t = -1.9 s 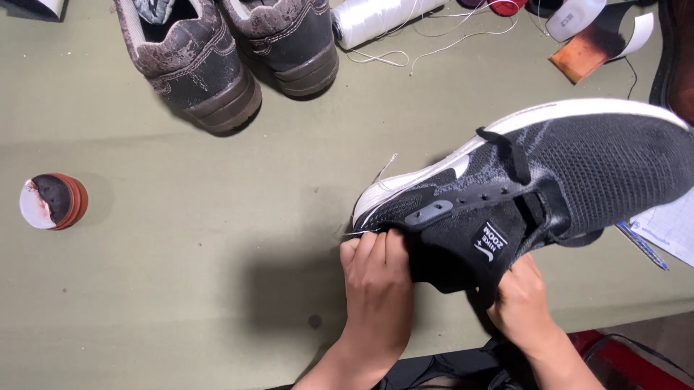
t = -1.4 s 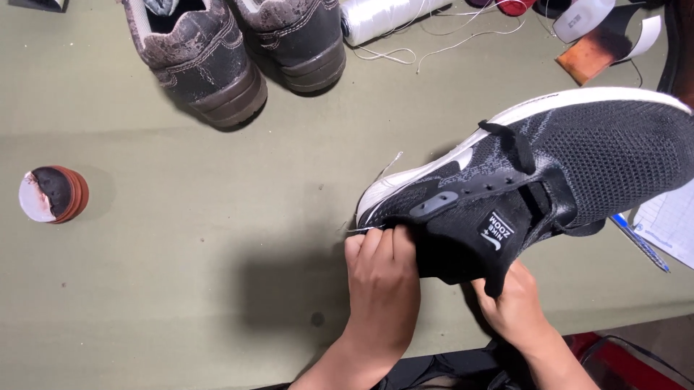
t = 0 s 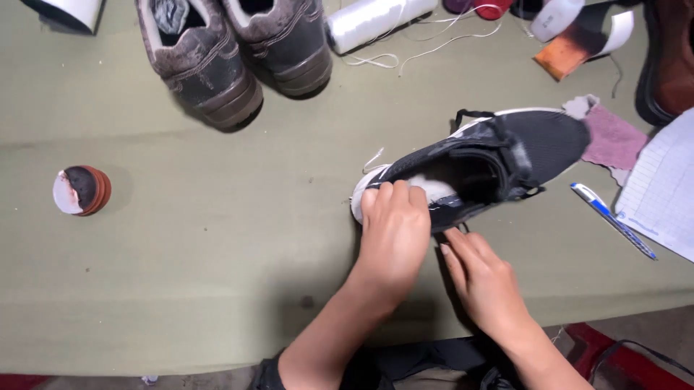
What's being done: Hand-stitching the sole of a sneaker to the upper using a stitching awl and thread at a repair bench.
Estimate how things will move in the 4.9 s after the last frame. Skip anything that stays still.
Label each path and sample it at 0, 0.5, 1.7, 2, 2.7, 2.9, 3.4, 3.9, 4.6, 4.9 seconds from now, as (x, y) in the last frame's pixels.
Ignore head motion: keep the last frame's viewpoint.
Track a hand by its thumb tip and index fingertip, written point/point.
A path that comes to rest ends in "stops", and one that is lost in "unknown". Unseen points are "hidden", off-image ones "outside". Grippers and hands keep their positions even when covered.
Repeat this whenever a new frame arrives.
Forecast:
black Nike sneaker with white sole: (477, 168) (491, 174) (496, 182) (487, 172) (492, 185) (486, 186) (487, 185) (492, 187) (494, 193) (498, 192)
left hand: (400, 214)/(415, 219) (442, 212)/(414, 224) (420, 222)/(414, 239) (440, 214)/(422, 216) (428, 224)/(424, 211) (425, 224)/(419, 207) (417, 218)/(415, 208) (417, 220)/(419, 206) stops
right hand: (446, 254)/(443, 233) (445, 248)/(436, 230) (450, 271)/(446, 265) (449, 260)/(443, 230) (460, 263)/(443, 236) (446, 260)/(449, 236) (447, 262)/(447, 236) (463, 259)/(435, 242) (459, 269)/(450, 243) (458, 271)/(449, 244)

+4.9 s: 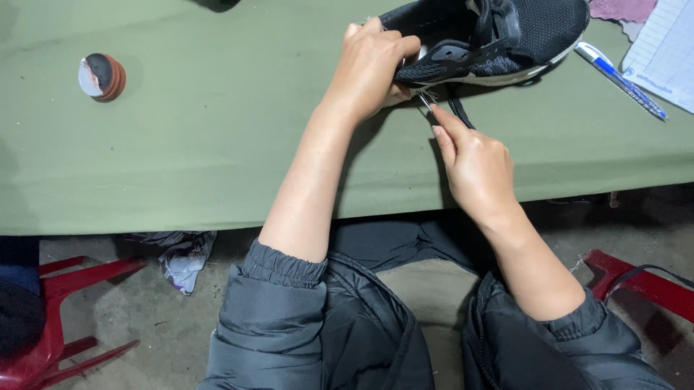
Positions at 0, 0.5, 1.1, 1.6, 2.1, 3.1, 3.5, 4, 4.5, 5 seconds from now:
black Nike sneaker with white sole: (483, 43) (475, 16) (474, 6) (474, 8) (472, 5) (476, 17) (474, 11) outside outside (434, 1)
stitching awl with wooden handle: (441, 125) (443, 90) (456, 67) (451, 68) (448, 60) (463, 88) (465, 80) (454, 64) (454, 50) (470, 58)
left hand: (402, 92)/(405, 68) (401, 73)/(392, 44) (403, 66)/(384, 39) (403, 70)/(380, 41) (404, 74)/(378, 40) (403, 76)/(388, 49) (401, 71)/(386, 46) (398, 56)/(376, 38) (402, 43)/(380, 27) (408, 62)/(395, 62)
right hand: (440, 131)/(434, 110) (446, 97)/(435, 80) (462, 60)/(445, 60) (449, 65)/(448, 60) (502, 45)/(477, 55) (465, 84)/(443, 74) (468, 65)/(439, 68) (457, 70)/(441, 50) (458, 57)/(450, 34) (479, 59)/(467, 38)

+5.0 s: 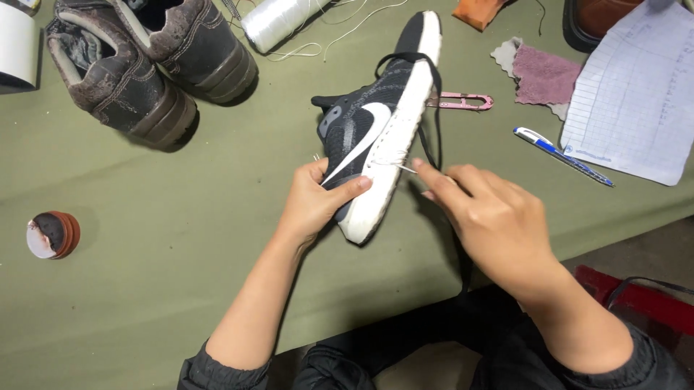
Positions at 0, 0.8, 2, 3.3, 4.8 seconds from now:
black Nike sneaker with white sole: (380, 125) (391, 132) (390, 130) (396, 135) (394, 135)
stitching awl with wooden handle: (427, 182) (436, 225) (434, 226) (445, 182) (446, 183)
left hand: (368, 182)/(355, 179) (391, 192)/(375, 203) (393, 193)/(381, 199) (396, 198)/(355, 214) (393, 197)/(379, 201)
right hand: (435, 181)/(420, 165) (437, 237)/(425, 194) (431, 234)/(418, 196) (509, 213)/(449, 177) (472, 203)/(441, 181)

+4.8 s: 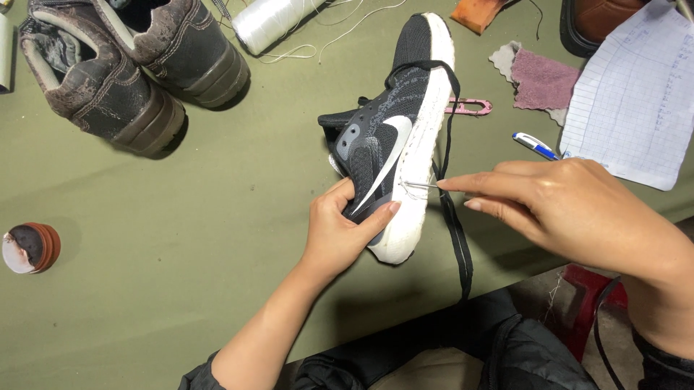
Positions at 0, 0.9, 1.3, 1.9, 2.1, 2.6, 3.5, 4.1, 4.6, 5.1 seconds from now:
black Nike sneaker with white sole: (395, 139) (394, 137) (393, 137) (376, 124) (383, 124) (366, 129) (332, 145) (329, 148) stops
stitching awl with wooden handle: (450, 188) (449, 192) (460, 219) (465, 179) (476, 203) stops
left hand: (394, 203)/(380, 206) (393, 203)/(380, 203) (393, 204)/(379, 204) (373, 194)/(335, 213) (381, 199)/(343, 211) (377, 209)/(364, 217) (331, 214)/(335, 223) (323, 224)/(333, 231) (322, 223)/(332, 227) (323, 215)/(332, 217)
right hand: (476, 210)/(444, 186) (475, 209)/(440, 190) (474, 231)/(431, 221) (449, 197)/(443, 179) (400, 195)/(407, 194) (401, 194)/(404, 202) (363, 216)/(365, 217) (361, 219)/(362, 220) (357, 219)/(359, 219) (355, 212)/(360, 212)

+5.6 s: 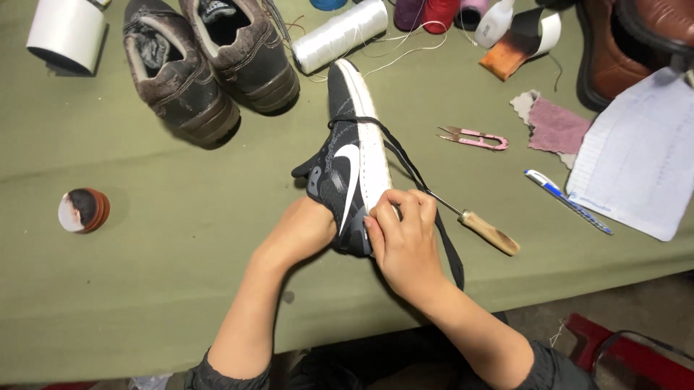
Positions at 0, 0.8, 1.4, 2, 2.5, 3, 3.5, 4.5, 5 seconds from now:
black Nike sneaker with white sole: (351, 160) (350, 169) (355, 169) (354, 166) (364, 184) (345, 173) (346, 175) (347, 126) (359, 145)
stitching awl with wooden handle: (478, 225) (478, 225) (478, 225) (478, 225) (478, 225) (478, 225) (469, 219) (448, 167) (448, 167)
left hand: (338, 211)/(345, 210) (328, 240)/(324, 219) (356, 210)/(357, 207) (367, 216)/(354, 219) (333, 244)/(305, 256) (330, 203)/(337, 208) (332, 222)/(329, 217) (344, 174)/(307, 142) (335, 196)/(309, 158)
right hand: (368, 217)/(377, 222) (370, 224)/(380, 225) (436, 186)/(432, 162) (422, 148)/(410, 159) (439, 8)/(440, 21) (380, 135)/(371, 71) (484, 228)/(479, 213) (388, 199)/(389, 174) (361, 204)/(365, 207)

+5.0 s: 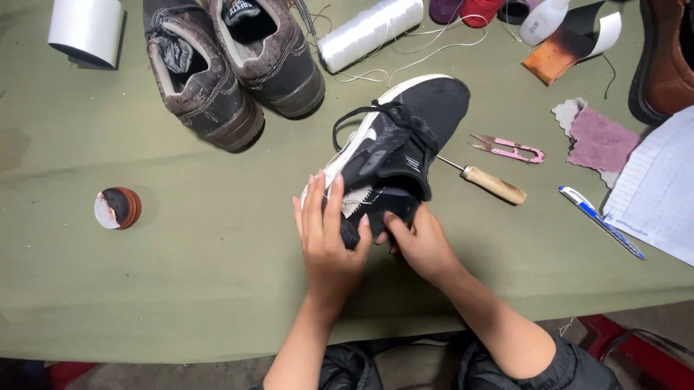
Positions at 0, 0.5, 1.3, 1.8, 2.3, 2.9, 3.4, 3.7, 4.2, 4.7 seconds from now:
black Nike sneaker with white sole: (388, 157) (387, 162) (377, 142) (385, 152) (372, 173) (368, 174) (369, 177) (370, 180) (381, 114) outside
left hand: (363, 215)/(339, 179) (373, 225)/(358, 196) (366, 203)/(366, 193) (367, 200)/(374, 201) (381, 211)/(386, 215) (367, 204)/(372, 215) (351, 203)/(358, 220) (368, 261)/(369, 259) (386, 209)/(364, 201) outside
right hand: (387, 213)/(390, 215) (394, 224)/(388, 241) (391, 211)/(384, 203) (391, 204)/(387, 218) (429, 227)/(432, 206) (397, 213)/(398, 218) (405, 223)/(418, 194) (441, 253)/(449, 210) (515, 259)/(530, 219) (522, 254)/(530, 232)

